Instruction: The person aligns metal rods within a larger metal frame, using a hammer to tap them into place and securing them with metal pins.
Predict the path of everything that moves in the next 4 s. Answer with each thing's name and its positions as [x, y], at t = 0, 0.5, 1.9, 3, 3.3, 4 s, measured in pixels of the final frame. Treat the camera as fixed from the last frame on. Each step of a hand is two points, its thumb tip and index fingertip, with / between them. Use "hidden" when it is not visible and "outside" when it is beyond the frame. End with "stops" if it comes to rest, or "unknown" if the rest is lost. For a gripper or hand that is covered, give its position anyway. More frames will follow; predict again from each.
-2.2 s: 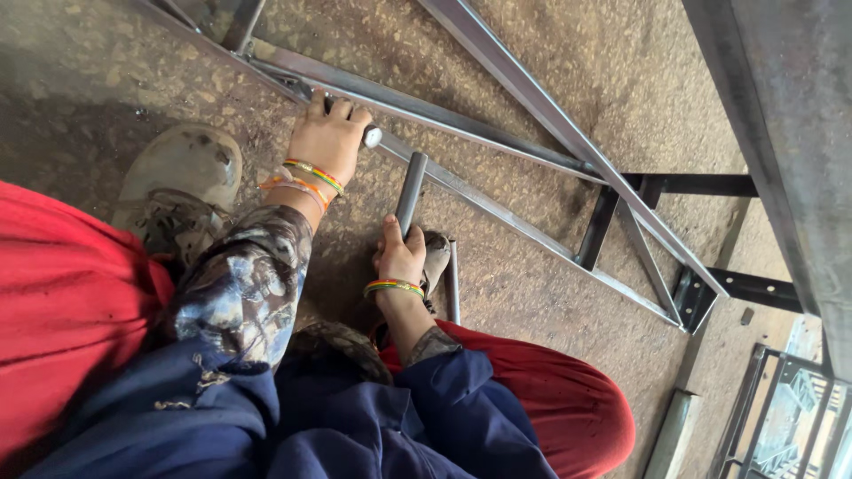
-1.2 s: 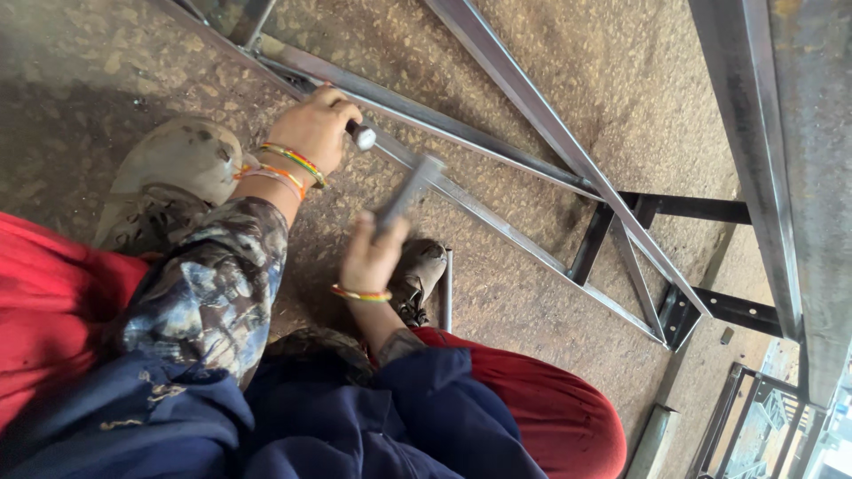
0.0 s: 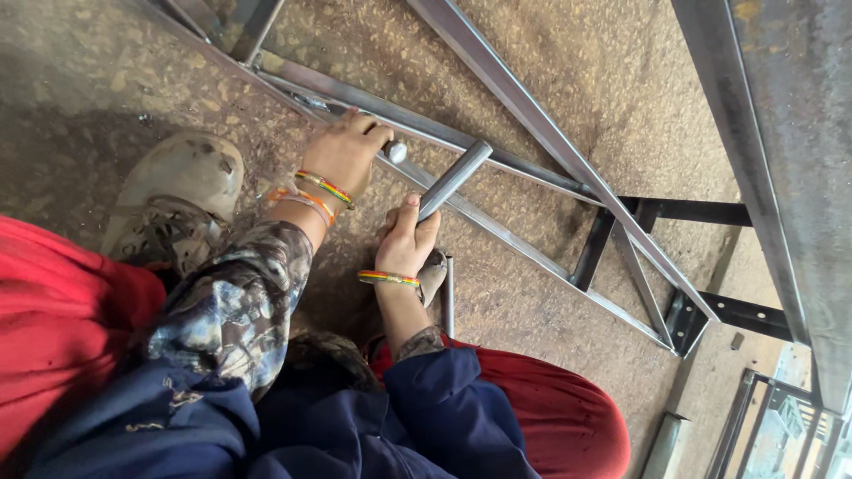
round-headed steel punch: [369, 136] [344, 126] [358, 138] [284, 11] outside [165, 1]
smooth steel chisel rod: [443, 190] [439, 191] [436, 186] [431, 175] [404, 171] [307, 235]
left hand: [368, 144]/[384, 134] [346, 139]/[361, 123] [364, 159]/[377, 143] [306, 17]/[294, 5] outside outside
right hand: [415, 198]/[411, 207] [410, 199]/[404, 208] [410, 199]/[406, 211] [405, 184]/[399, 199] [382, 184]/[378, 198] [308, 265]/[328, 257]

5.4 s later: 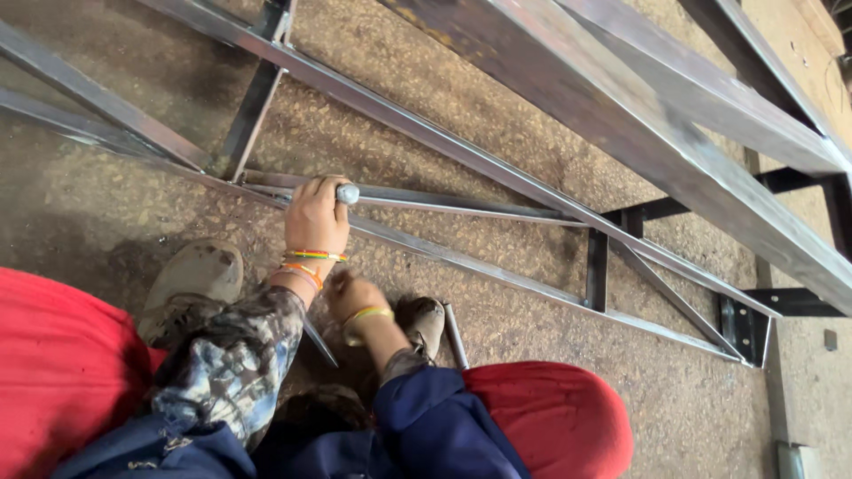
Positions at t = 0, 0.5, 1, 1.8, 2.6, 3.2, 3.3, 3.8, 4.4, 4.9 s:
round-headed steel punch: [326, 196] [290, 226] [276, 279] [295, 287] [328, 259] [279, 103] [296, 111] [329, 193] [302, 180] [299, 178]
metal-handled hammer: hidden hidden hidden hidden [535, 357] [524, 247] [471, 241] [471, 226] [411, 251] [368, 263]
left hand: [342, 198]/[344, 182] [310, 214]/[304, 215] [299, 284]/[289, 282] [314, 299]/[310, 292] [326, 270]/[343, 257] [293, 151]/[308, 144] [303, 142]/[315, 134] [348, 195]/[354, 190] [318, 185]/[329, 178] [314, 188]/[326, 175]
right hand: [334, 287]/[338, 282] [726, 320]/[714, 309] [483, 335]/[478, 335] [472, 350]/[468, 352] [520, 345]/[517, 346] [529, 254]/[512, 254] [482, 241]/[464, 245] [469, 228]/[455, 232] [406, 254]/[399, 258] [359, 264]/[361, 269]

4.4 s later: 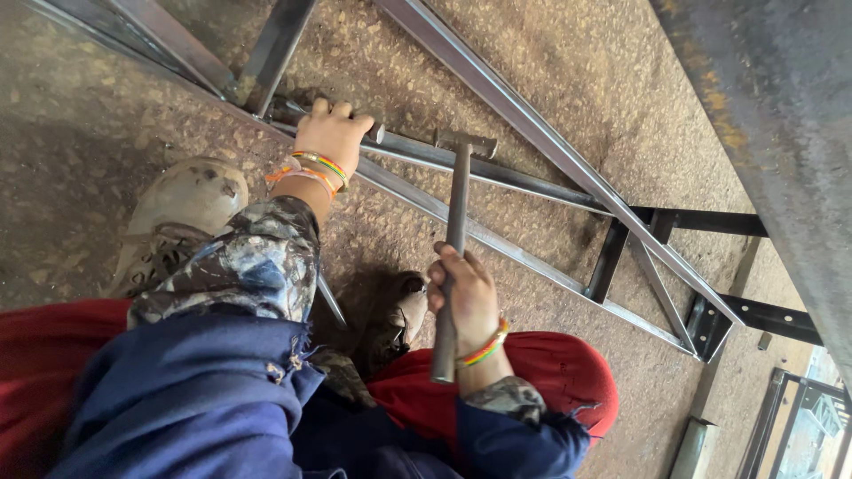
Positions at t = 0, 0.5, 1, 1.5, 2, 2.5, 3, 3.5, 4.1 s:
metal-handled hammer: [454, 246] [402, 245] [429, 243] [420, 249] [436, 231] [428, 238] [437, 237] [443, 228] [451, 229]
left hand: [353, 132]/[366, 124] [349, 136]/[365, 122] [354, 129]/[358, 119] [354, 135]/[365, 127] [346, 126]/[360, 111] [355, 116]/[359, 104] [374, 122]/[373, 109] [365, 124]/[370, 109] [341, 122]/[354, 104]
right hand: [449, 249]/[438, 250] [393, 244]/[393, 249] [402, 250]/[407, 252] [397, 250]/[401, 252] [416, 241]/[418, 241] [400, 251]/[405, 253] [412, 248]/[417, 250] [417, 242]/[422, 242] [423, 245]/[429, 246]

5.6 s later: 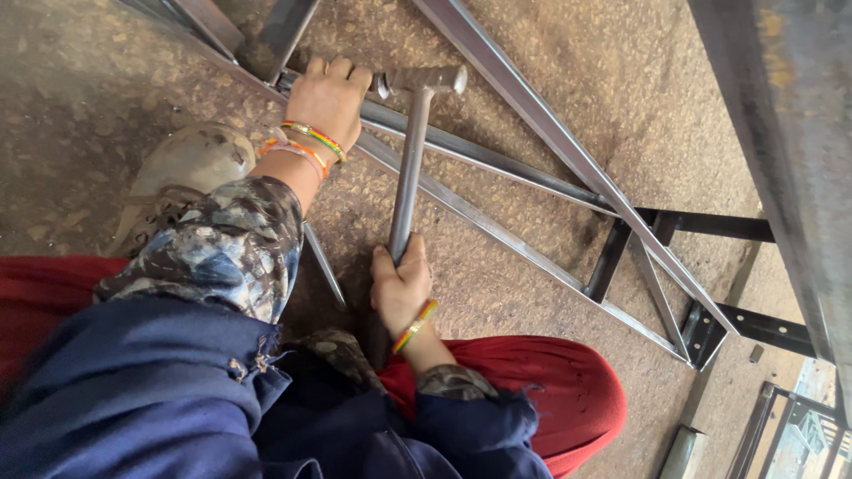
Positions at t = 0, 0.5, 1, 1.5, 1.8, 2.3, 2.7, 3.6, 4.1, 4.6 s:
round-headed steel punch: [335, 80] [336, 79] [348, 78] [332, 74] [325, 72] [344, 90] [361, 94] [340, 94] [340, 83] [336, 82]
metal-handled hammer: [403, 213] [406, 217] [446, 215] [463, 204] [419, 203] [429, 197] [437, 206] [449, 226] [429, 222] [439, 206]
left hand: [348, 100]/[363, 81] [357, 92]/[361, 80] [367, 90]/[377, 73] [354, 86]/[355, 72] [349, 82]/[343, 65] [371, 100]/[369, 88] [388, 105]/[396, 96] [369, 102]/[374, 95] [363, 97]/[380, 79] [361, 91]/[366, 82]
right hand: [384, 246]/[397, 246] [383, 245]/[396, 242] [417, 234]/[423, 237] [412, 241]/[423, 237] [393, 240]/[405, 241] [399, 232]/[411, 231] [406, 235]/[416, 237] [419, 238]/[423, 238] [408, 233]/[413, 233] [400, 237]/[411, 232]

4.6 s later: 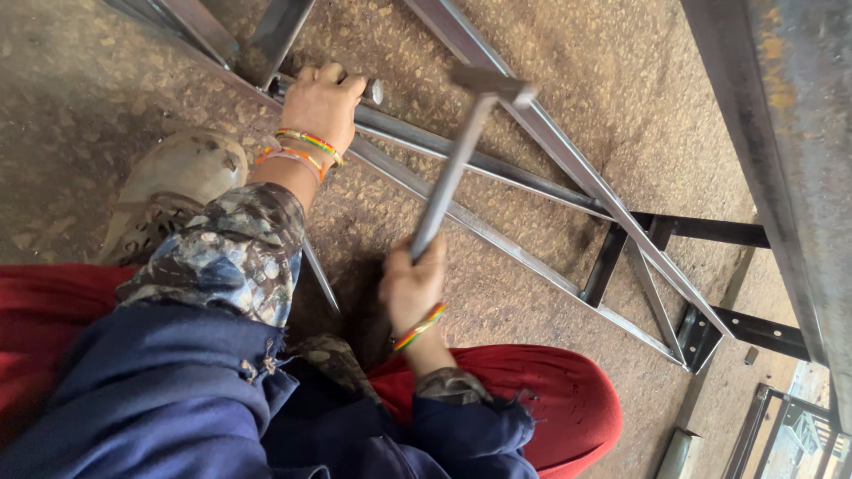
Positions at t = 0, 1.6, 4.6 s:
round-headed steel punch: [330, 88] [261, 92] [268, 206]
smooth steel chisel rod: [318, 274] [318, 274] outside
metal-handled hammer: [434, 213] [408, 199] [293, 276]
left hand: [356, 97]/[361, 88] [276, 60]/[235, 55] outside
right hand: [395, 244]/[406, 239] [382, 220]/[388, 222] [306, 329]/[323, 317]

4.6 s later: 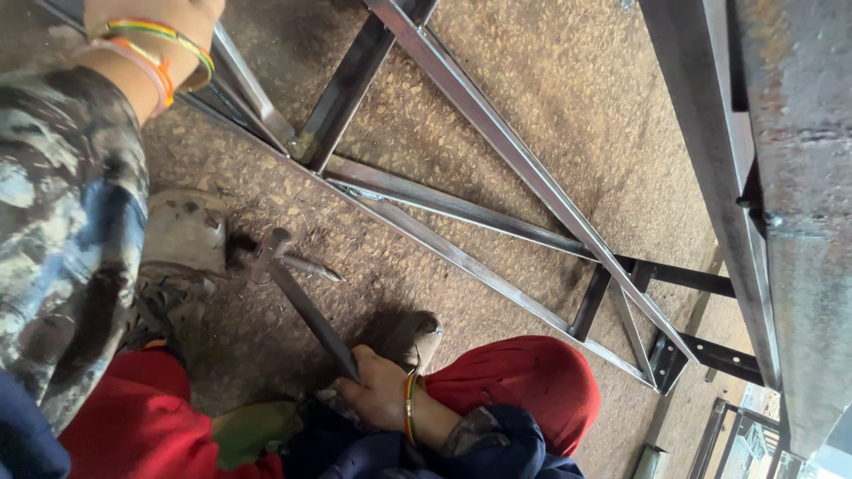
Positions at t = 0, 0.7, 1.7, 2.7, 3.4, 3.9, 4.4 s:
smooth steel chisel rod: [240, 73] [252, 97] [259, 87] [263, 85] [355, 82] [360, 79] [369, 92]
metal-handled hammer: [324, 330] [321, 332] [397, 199] [424, 87] [495, 147] [466, 164] [470, 171]
left hand: [219, 1]/[176, 9] [237, 48]/[186, 68] [286, 65]/[275, 53] [285, 59]/[275, 49] [372, 88]/[357, 64] [372, 82]/[358, 64] [382, 100]/[370, 82]
right hand: [337, 382]/[350, 367] [337, 384]/[351, 371] [399, 246]/[415, 235] [418, 122]/[437, 74] [472, 170]/[492, 146] [468, 176]/[484, 161] [454, 177]/[459, 174]

